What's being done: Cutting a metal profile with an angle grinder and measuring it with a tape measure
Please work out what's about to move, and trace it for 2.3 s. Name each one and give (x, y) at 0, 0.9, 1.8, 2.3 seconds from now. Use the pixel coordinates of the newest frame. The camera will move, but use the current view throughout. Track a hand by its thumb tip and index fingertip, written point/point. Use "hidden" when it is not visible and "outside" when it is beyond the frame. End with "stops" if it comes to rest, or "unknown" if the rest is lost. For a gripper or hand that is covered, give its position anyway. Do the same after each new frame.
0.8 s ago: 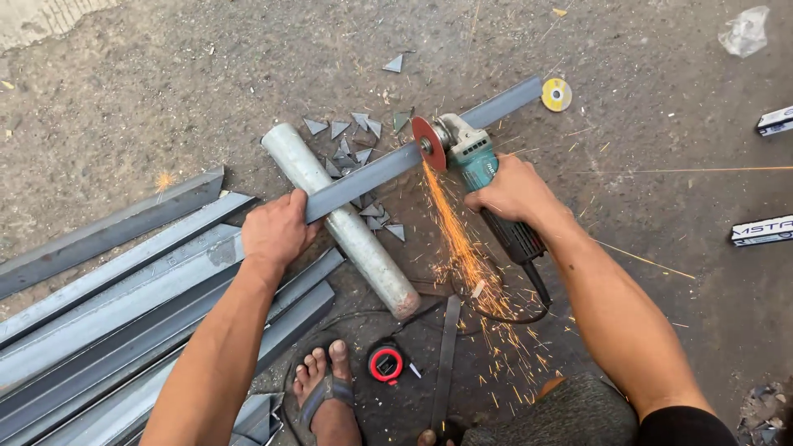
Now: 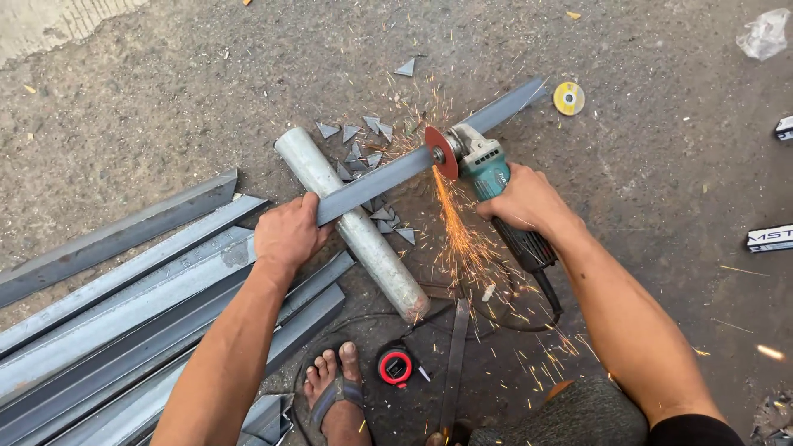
teal angle grinder with red disc: (496, 190) (535, 189) (627, 253) (597, 263)
long gray metal angle profile: (226, 260) (205, 262) (245, 208) (245, 208)
left hand: (331, 227)/(308, 213) (343, 210)/(299, 191) (573, 312)/(535, 303) (479, 137)/(474, 125)
right hand: (482, 220)/(495, 188) (521, 210)/(532, 196) (596, 252)/(599, 257) (577, 265)/(581, 273)

